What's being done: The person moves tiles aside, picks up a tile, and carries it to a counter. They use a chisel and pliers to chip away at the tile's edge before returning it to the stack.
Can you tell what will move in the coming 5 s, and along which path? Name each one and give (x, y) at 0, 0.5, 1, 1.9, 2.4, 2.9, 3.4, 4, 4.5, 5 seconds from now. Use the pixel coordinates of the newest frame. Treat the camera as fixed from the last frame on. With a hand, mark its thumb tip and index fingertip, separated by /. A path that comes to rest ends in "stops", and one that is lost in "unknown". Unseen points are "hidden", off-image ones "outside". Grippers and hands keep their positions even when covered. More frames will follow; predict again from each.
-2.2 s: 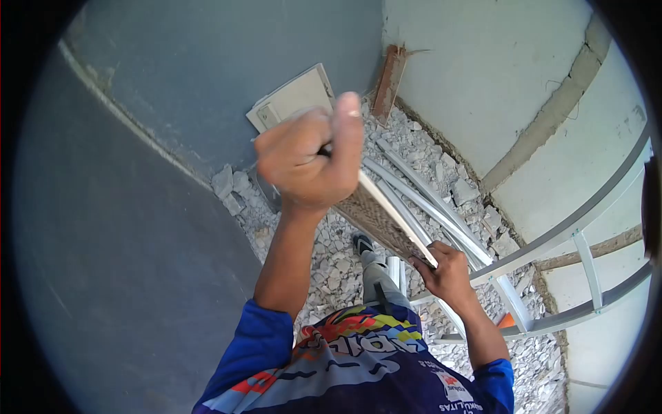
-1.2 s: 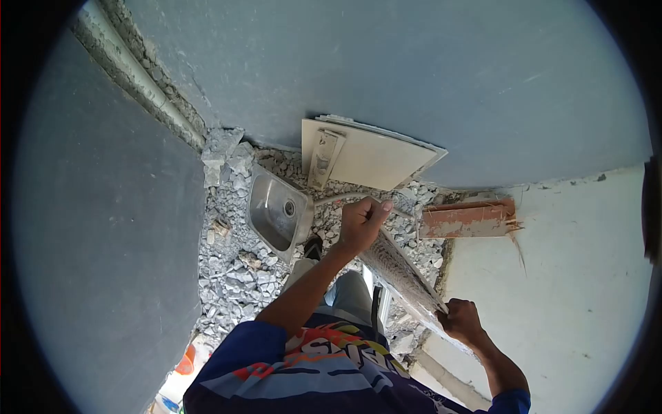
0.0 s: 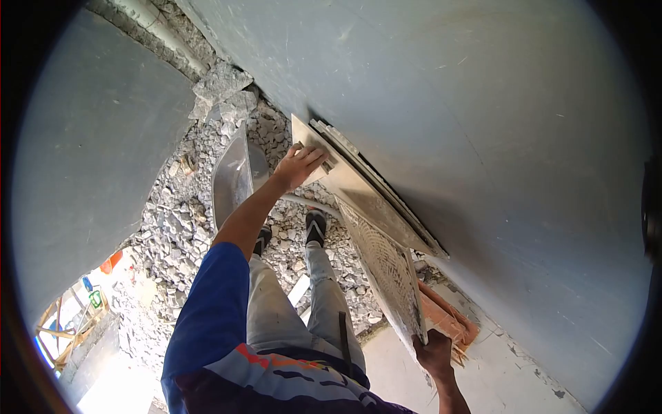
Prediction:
large cream tile with mortar-covered back: (385, 271) (375, 244) (349, 206) (340, 191) (339, 189) (361, 199) stops
narrow cream tile offcut: (317, 169) (287, 189) (282, 195) (281, 186) (291, 180) (302, 171) (314, 162) (318, 174) (318, 174) hidden
left hand: (306, 170)/(325, 155) (287, 215)/(297, 205) (287, 223)/(295, 210) (290, 218)/(298, 204) (301, 205)/(311, 192) (321, 189)/(331, 176) (325, 179)/(338, 168) (271, 230)/(260, 223) (214, 339)/(220, 341) (154, 372)/(158, 368)
right hand: (415, 337)/(421, 342) (403, 291)/(411, 291) (375, 245)/(384, 243) (357, 214)/(366, 213) (358, 214)/(364, 203) (363, 282)/(368, 274) (389, 290)/(391, 287) (372, 298)/(373, 297) (304, 283)/(315, 282) (130, 310)/(135, 303)

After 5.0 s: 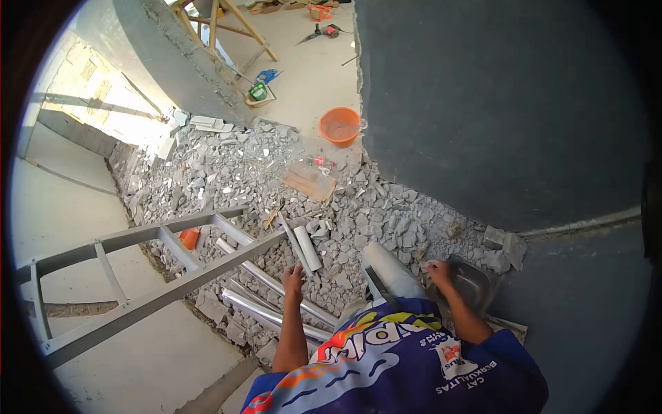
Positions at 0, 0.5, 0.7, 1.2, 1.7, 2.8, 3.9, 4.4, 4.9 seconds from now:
chisel with orange hand guard: hidden hidden hidden (568, 135) (568, 135) (568, 135) (573, 174) (592, 167) (600, 143)
left hand: (301, 264)/(301, 265) (240, 210)/(241, 215) (245, 222)/(247, 229) (229, 80)/(227, 84) (305, 41)/(303, 45) (459, 26)/(456, 28) (581, 114)/(580, 117) (595, 138)/(597, 142) (602, 143)/(603, 147)
right hand: (425, 265)/(426, 266) (342, 168)/(350, 172) (302, 113)/(309, 118) (321, 121)/(324, 130) (358, 25)/(362, 30) (488, 34)/(491, 38) (581, 172)/(576, 174) (599, 165)/(597, 171) (608, 150)/(604, 153)

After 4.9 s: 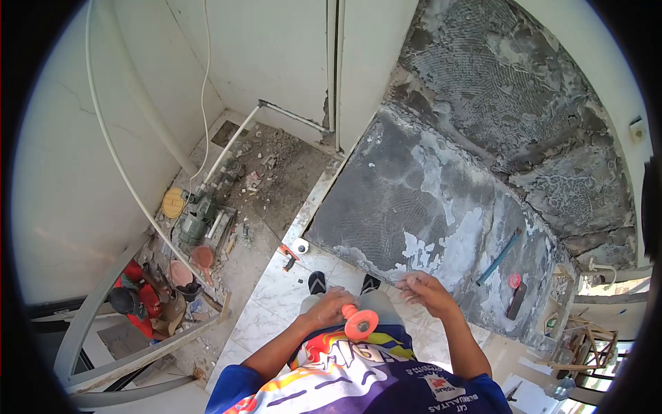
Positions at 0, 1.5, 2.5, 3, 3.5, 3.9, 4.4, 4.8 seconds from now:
chisel with orange hand guard: (352, 315) (305, 301) (335, 274) (327, 269) (327, 268) (327, 268) (330, 311) (339, 300)
hammer with blue handle: (500, 257) (357, 342) (298, 339) (303, 309) (307, 314) (314, 317) (339, 341) (357, 318)
left hand: (352, 314)/(358, 303) (286, 301)/(288, 295) (320, 274)/(320, 265) (317, 271)/(316, 261) (318, 271)/(316, 260) (318, 271)/(317, 262) (323, 316)/(325, 311) (336, 303)/(350, 304)
right hand: (411, 281)/(408, 276) (357, 332)/(348, 342) (289, 339)/(289, 345) (294, 311)/(301, 317) (297, 314)/(300, 321) (303, 313)/(305, 321) (338, 336)/(331, 340) (349, 322)/(352, 314)

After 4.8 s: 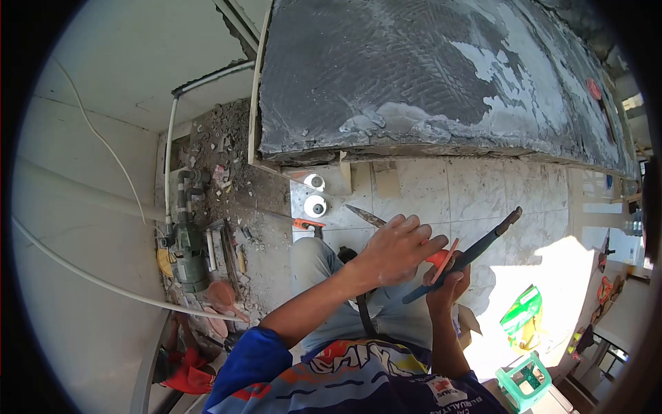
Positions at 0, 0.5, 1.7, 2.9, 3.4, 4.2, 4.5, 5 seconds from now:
chisel with orange hand guard: (416, 246) (407, 242) (419, 184) (416, 183) (418, 183) (417, 181) stops
hammer with blue handle: (465, 258) (444, 249) (465, 229) (468, 232) (452, 228) (457, 234) (459, 228) (458, 235)
left hand: (417, 255)/(444, 240) (412, 247)/(423, 236) (429, 190)/(443, 182) (432, 185)/(443, 178) (432, 187)/(444, 179) (434, 184)/(444, 176) stops
right hand: (457, 273)/(450, 255) (431, 256)/(432, 246) (472, 232)/(459, 224) (475, 234)/(461, 228) (460, 226)/(444, 230) (463, 226)/(446, 230) (465, 224)/(450, 227) (467, 226)/(453, 229)

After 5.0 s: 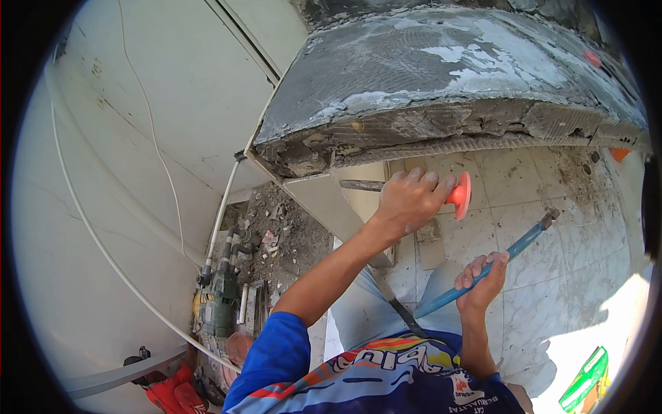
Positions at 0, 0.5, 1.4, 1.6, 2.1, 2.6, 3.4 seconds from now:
chisel with orange hand guard: (420, 191) (419, 191) (420, 188) (420, 185) (420, 188) (430, 209) (424, 25)
hammer with blue handle: (490, 266) (465, 259) (493, 259) (467, 253) (496, 253) (498, 262) (572, 232)
left hand: (440, 194)/(447, 181) (440, 194)/(448, 180) (441, 189)/(445, 176) (440, 185)/(444, 173) (440, 188)/(443, 176) (449, 215)/(459, 198) (402, 46)/(405, 26)
right hand: (499, 251)/(484, 260) (477, 252)/(465, 268) (509, 244)/(490, 253) (474, 246)/(460, 263) (504, 237)/(485, 253) (519, 249)/(496, 255) (560, 240)/(563, 236)

